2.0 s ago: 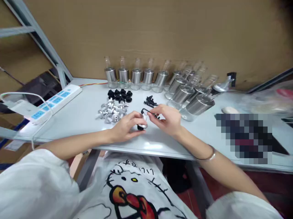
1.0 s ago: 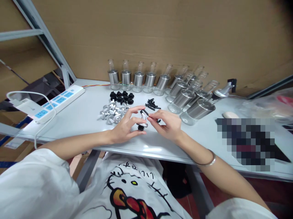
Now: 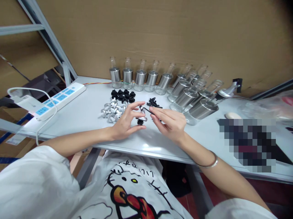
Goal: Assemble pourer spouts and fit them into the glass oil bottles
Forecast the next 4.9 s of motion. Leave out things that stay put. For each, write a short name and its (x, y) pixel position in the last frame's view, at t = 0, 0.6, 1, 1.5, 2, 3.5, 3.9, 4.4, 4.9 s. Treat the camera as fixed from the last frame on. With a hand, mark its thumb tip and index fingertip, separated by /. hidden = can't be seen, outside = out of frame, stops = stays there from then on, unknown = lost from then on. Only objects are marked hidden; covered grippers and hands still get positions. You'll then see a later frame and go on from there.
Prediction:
silver pourer spout with black lever and stopper: (141, 117) (143, 118) (143, 118) (142, 120) (142, 120) (143, 121) (142, 119) (142, 119) (160, 98)
left hand: (145, 129)/(147, 117) (146, 130)/(148, 118) (147, 131)/(148, 119) (146, 132)/(146, 122) (146, 133)/(146, 122) (146, 133)/(147, 124) (146, 132)/(147, 122) (145, 128)/(144, 122) (143, 127)/(145, 118)
right hand: (152, 115)/(147, 112) (152, 114)/(147, 111) (151, 116)/(147, 112) (143, 129)/(147, 117) (145, 127)/(145, 118) (144, 127)/(152, 128) (145, 126)/(149, 126) (143, 125)/(145, 123) (162, 104)/(152, 102)

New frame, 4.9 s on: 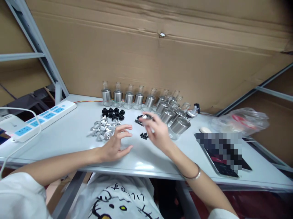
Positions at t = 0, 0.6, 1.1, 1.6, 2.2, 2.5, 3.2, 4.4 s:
silver pourer spout with black lever and stopper: (145, 118) (178, 98) (174, 100) (183, 108) (153, 121) (157, 122) (154, 121) (149, 116)
glass oil bottle with steel sleeve: (167, 116) (167, 116) (160, 119) (156, 123) (141, 147) (142, 147) (141, 146) (140, 139)
left hand: (131, 145)/(132, 136) (130, 145)/(135, 138) (131, 146)/(136, 141) (135, 154)/(136, 143) (134, 170)/(138, 161) (134, 170)/(138, 160) (135, 167)/(137, 159) (136, 151)/(139, 160)
right hand: (146, 123)/(138, 121) (168, 103)/(170, 94) (162, 108)/(165, 99) (169, 112)/(179, 102) (146, 133)/(154, 122) (149, 131)/(153, 118) (148, 126)/(145, 116) (143, 120)/(148, 114)

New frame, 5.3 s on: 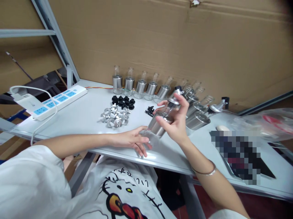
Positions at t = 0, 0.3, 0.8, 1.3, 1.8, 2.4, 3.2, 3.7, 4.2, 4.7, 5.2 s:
silver pourer spout with black lever and stopper: (175, 99) (192, 94) (193, 95) (198, 93) stops
glass oil bottle with steel sleeve: (159, 123) (176, 112) (174, 110) (185, 109) stops
silver spout cap: hidden hidden hidden hidden hidden hidden hidden hidden (132, 108) (143, 129) (145, 133)
left hand: (151, 140)/(152, 134) (151, 141)/(153, 135) (150, 142)/(153, 138) (150, 142)/(152, 138) (150, 138)/(150, 136) (148, 135)/(140, 134) (125, 106)/(130, 108) (124, 107)/(130, 108) (129, 109)/(130, 109) (141, 134)/(143, 134) (143, 144)/(150, 135)
right hand: (156, 117)/(173, 93) (171, 103)/(184, 90) (182, 103)/(185, 93) (166, 107)/(165, 102) (168, 106)/(167, 102) (160, 111)/(156, 111) (144, 128)/(142, 130) (151, 123)/(143, 124) (155, 116)/(150, 117) (145, 128)/(144, 133) (146, 126)/(146, 133)

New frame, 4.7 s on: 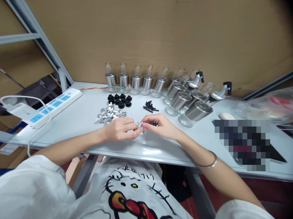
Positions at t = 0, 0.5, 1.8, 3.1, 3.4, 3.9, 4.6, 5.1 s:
silver spout cap: (139, 126) (141, 130) (142, 135) stops
left hand: (137, 131)/(140, 132) (141, 142)/(147, 132) (144, 152)/(146, 141) stops
right hand: (141, 125)/(141, 130) (142, 123)/(143, 130) (156, 113)/(157, 115) (148, 127)/(148, 124) (148, 130)/(149, 126) (146, 134)/(148, 126) (146, 135)/(148, 128) (143, 130)/(149, 129)

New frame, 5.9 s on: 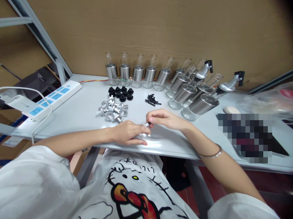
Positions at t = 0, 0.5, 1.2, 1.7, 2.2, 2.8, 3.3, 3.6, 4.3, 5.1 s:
silver spout cap: (144, 130) (144, 130) (144, 131) (144, 131) (144, 130) (144, 130) (144, 131) (144, 132) (144, 133) (145, 116)
left hand: (146, 144)/(149, 135) (147, 144)/(148, 136) (147, 143)/(147, 136) (146, 144)/(147, 136) (146, 144)/(148, 134) (145, 144)/(148, 135) (145, 144)/(147, 136) (144, 145)/(147, 136) (145, 144)/(149, 138) (124, 89)/(128, 87)
right hand: (147, 120)/(152, 127) (147, 121)/(152, 130) (145, 123)/(154, 132) (145, 125)/(153, 133) (144, 119)/(155, 128) (148, 124)/(153, 131) (147, 126)/(153, 133) (146, 127)/(153, 134) (145, 130)/(152, 137) (149, 114)/(151, 122)

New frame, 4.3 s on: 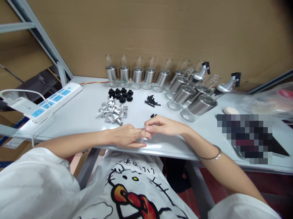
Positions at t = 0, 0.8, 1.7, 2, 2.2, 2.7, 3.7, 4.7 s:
silver spout cap: (143, 133) (145, 117) (146, 119) (145, 119) (145, 119) (153, 113) (148, 114) (148, 114)
black ribbed stopper: hidden hidden (111, 92) (112, 93) (112, 92) (140, 122) (140, 114) (142, 115)
left hand: (145, 145)/(148, 138) (123, 90)/(127, 89) (111, 88)/(112, 89) (110, 90)/(111, 91) (108, 88)/(109, 89) (133, 118)/(134, 119) (134, 117)/(131, 116) (139, 119)/(140, 114)
right hand: (144, 130)/(151, 137) (148, 115)/(150, 123) (148, 117)/(151, 124) (148, 116)/(151, 123) (148, 116)/(150, 124) (153, 109)/(153, 111) (151, 114)/(153, 114) (150, 114)/(152, 113)

